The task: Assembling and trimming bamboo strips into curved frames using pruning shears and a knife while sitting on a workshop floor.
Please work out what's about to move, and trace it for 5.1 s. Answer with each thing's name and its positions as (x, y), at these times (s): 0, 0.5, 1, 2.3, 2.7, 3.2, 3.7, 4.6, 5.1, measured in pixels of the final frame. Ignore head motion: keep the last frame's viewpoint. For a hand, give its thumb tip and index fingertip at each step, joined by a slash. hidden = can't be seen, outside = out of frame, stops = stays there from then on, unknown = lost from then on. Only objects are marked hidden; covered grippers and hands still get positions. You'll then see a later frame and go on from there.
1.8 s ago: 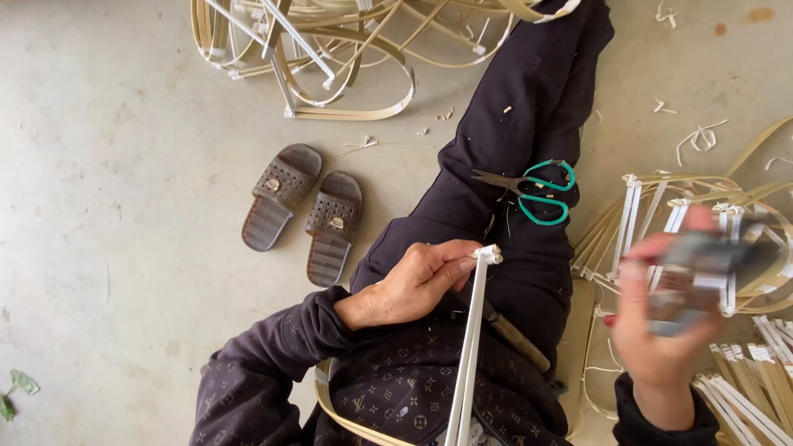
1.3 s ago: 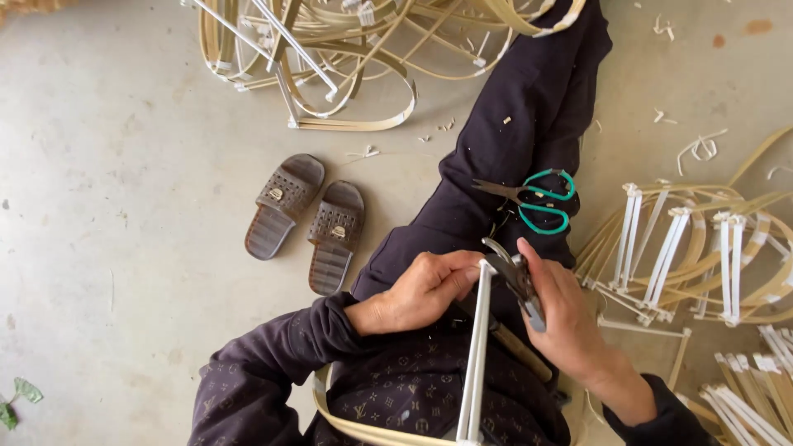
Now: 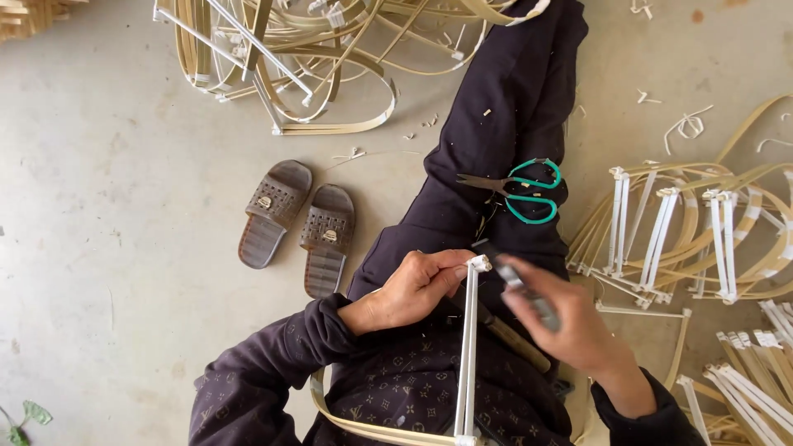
red-handled pruning shears: (523, 291) (513, 294) (508, 280) (652, 323) (547, 297) (580, 292) (563, 281) (507, 288) (500, 278)
curved bamboo frame with white crossbar: (415, 372) (404, 371) (409, 376) (413, 369) (419, 372) (419, 366) (418, 362) (400, 366) (405, 360)
left hand: (466, 268)/(482, 263) (474, 284)/(495, 271) (472, 279)/(495, 266) (473, 268)/(497, 254) (479, 272)/(499, 263) (477, 260)/(495, 251) (467, 259)/(485, 252) (468, 277)/(491, 256) (459, 268)/(480, 248)
right hand: (515, 298)/(507, 263) (498, 306)/(512, 252) (497, 271)/(506, 256) (603, 305)/(593, 285) (536, 291)/(540, 272) (536, 290)/(532, 280) (527, 285)/(528, 267) (495, 302)/(506, 249) (491, 279)/(497, 258)

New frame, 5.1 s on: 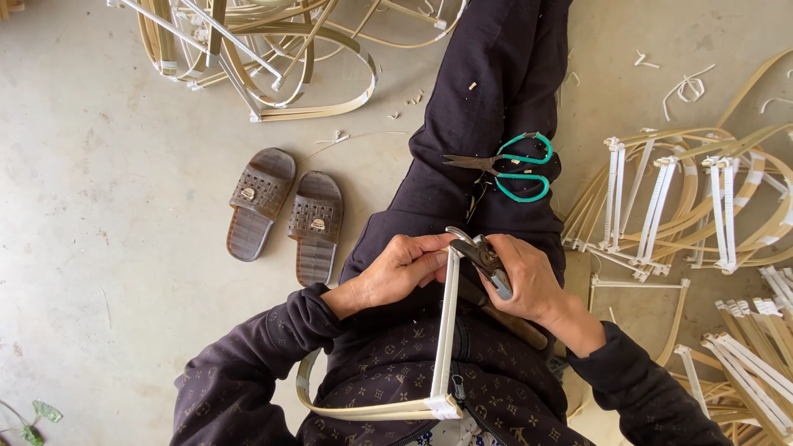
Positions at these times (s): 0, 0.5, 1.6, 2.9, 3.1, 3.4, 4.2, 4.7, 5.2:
red-handled pruning shears: (487, 264) (491, 236) (465, 245) stops
curved bamboo frame with white crossbar: (396, 353) (383, 325) hidden hidden hidden hidden hidden hidden hidden
curved bamboo frame with white crossbar: (748, 208) (748, 208) (732, 203) (342, 242) (388, 286) (387, 384) (391, 393) (393, 381) (369, 349)
left hand: (445, 257)/(465, 235) (446, 247)/(467, 234) (253, 88)/(244, 32) (433, 171)/(457, 174) (446, 209)/(471, 197) (453, 294)/(469, 287) (454, 319)/(457, 320) (453, 316)/(455, 318) (423, 262)/(440, 238)
right hand: (479, 266)/(483, 245) (478, 239)/(490, 235) (699, 222)/(713, 218) (552, 256)/(526, 245) (562, 236)/(537, 220) (483, 279)/(477, 268) (474, 318)/(475, 320) (465, 312)/(477, 325) (468, 278)/(474, 207)

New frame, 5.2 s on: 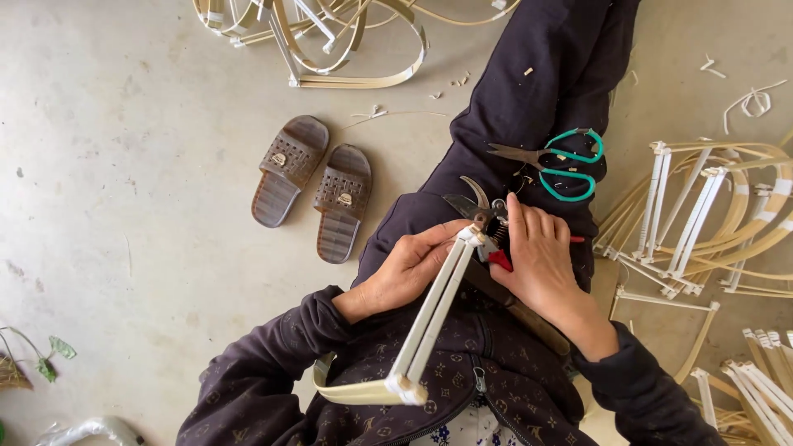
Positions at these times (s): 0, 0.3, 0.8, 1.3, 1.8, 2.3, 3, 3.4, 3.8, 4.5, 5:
red-handled pruning shears: (496, 230) (543, 230) (583, 275) (562, 282) (523, 268) (515, 276) (547, 220) (564, 209) (521, 216) (539, 251) (523, 273)
curved bamboo frame with white crossbar: (396, 328) (403, 346) (408, 347) (405, 356) (405, 354) (401, 344) (414, 321) (481, 239) (431, 333) (423, 355) (413, 354)
left hand: (455, 245)/(474, 223) (460, 250)/(478, 231) (467, 252)/(488, 242) (469, 257)/(489, 243) (472, 258)/(493, 249) (471, 266)/(496, 249) (459, 231)/(478, 207) (442, 308)/(470, 214) (502, 235)/(520, 199) (480, 243)/(500, 233) (486, 257)/(505, 240)
right hand: (493, 266)/(511, 194) (530, 273)/(545, 201) (543, 289)/(533, 269) (522, 275)/(528, 245) (517, 267)/(513, 236) (509, 288)/(520, 235) (524, 232)/(536, 228) (520, 232)/(523, 197) (482, 252)/(479, 235) (548, 251)/(566, 218) (515, 289)/(529, 238)

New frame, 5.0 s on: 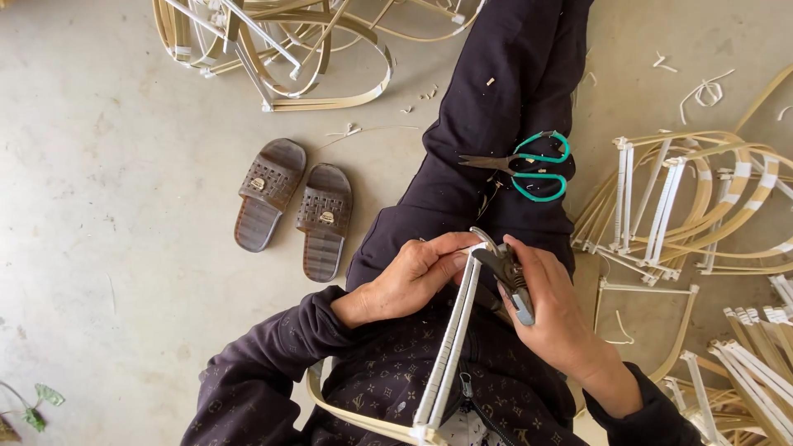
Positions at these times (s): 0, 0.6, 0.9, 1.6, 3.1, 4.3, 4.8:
red-handled pruning shears: (508, 273) (502, 271) (506, 229) (482, 233) stops
curved bamboo frame with white crossbar: (403, 359) (406, 357) (405, 301) (523, 206) (494, 186) (627, 268) (647, 296)
dark grey cloth: (564, 365) (564, 365) (564, 365) hidden hidden (561, 217) (633, 207)
left hand: (468, 258)/(486, 240) (462, 265)/(482, 246) (429, 204)/(445, 184) (444, 285)/(473, 223) (487, 261)/(497, 238) (497, 284)/(514, 253) (497, 290)/(514, 247)
right hand: (500, 288)/(508, 237) (492, 272)/(497, 246) (489, 246)/(503, 226) (534, 212)/(528, 186) (532, 376)/(550, 356) (535, 232)/(543, 199) (626, 195)/(615, 180)

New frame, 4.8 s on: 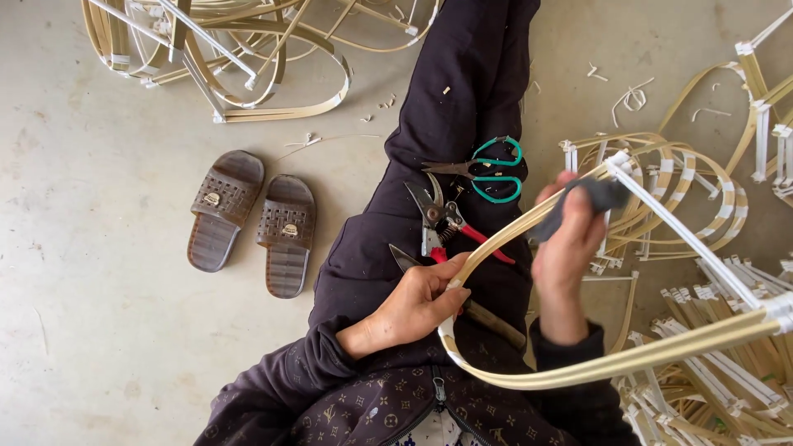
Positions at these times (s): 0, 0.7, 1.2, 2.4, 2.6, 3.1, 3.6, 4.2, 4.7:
curved bamboo frame with white crossbar: (601, 285) (600, 284) (548, 199) (518, 124) (561, 144) (510, 89) (552, 211) (495, 204) (413, 217)
dark grey cloth: (582, 204) (512, 236) (537, 217) (574, 200) (484, 242) (489, 217) (458, 241) (495, 196) (497, 137)
left hand: (466, 292)/(478, 249) (461, 290)/(468, 248) (395, 205)/(430, 200) (381, 233)/(411, 222) (400, 261)/(426, 254) (366, 194)/(388, 147) (418, 179)/(451, 161) (407, 197)/(431, 192) (403, 249)/(416, 228)
right hand: (575, 193)/(564, 180) (511, 226)/(500, 223) (530, 202)/(523, 177) (595, 183)/(591, 144) (500, 212)/(479, 196) (473, 205)/(473, 204) (449, 248)/(435, 219) (477, 204)/(484, 183) (509, 153)/(504, 116)

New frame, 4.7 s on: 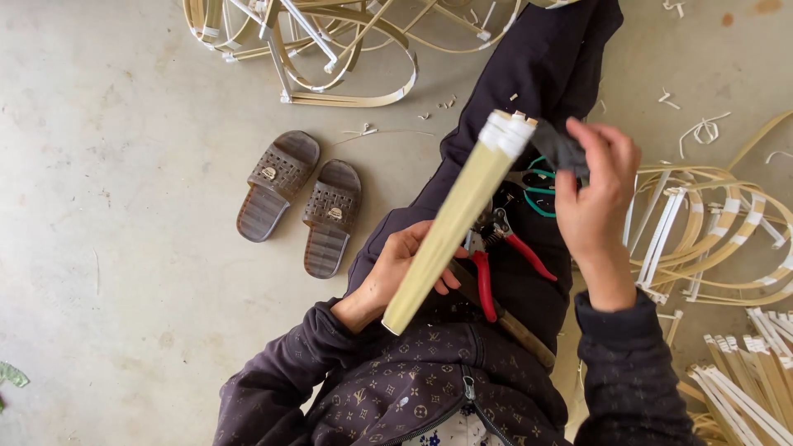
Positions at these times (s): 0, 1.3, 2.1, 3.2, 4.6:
curved bamboo frame with white crossbar: (458, 217) (406, 123) (535, 248) (568, 288) (589, 328)
dark grey cloth: (560, 149) (526, 128) stops
wooden-handled knife: (501, 316) (464, 331) (545, 304) (471, 327) (472, 333)
left hand: (444, 248)/(459, 229) (385, 188)/(377, 173) (465, 236)/(462, 196) (458, 241)/(481, 240) (449, 244)/(472, 248)
right hand: (567, 167)/(570, 129) (455, 341)/(454, 327) (524, 222)/(499, 210) (462, 297)/(457, 264) (459, 304)/(457, 254)

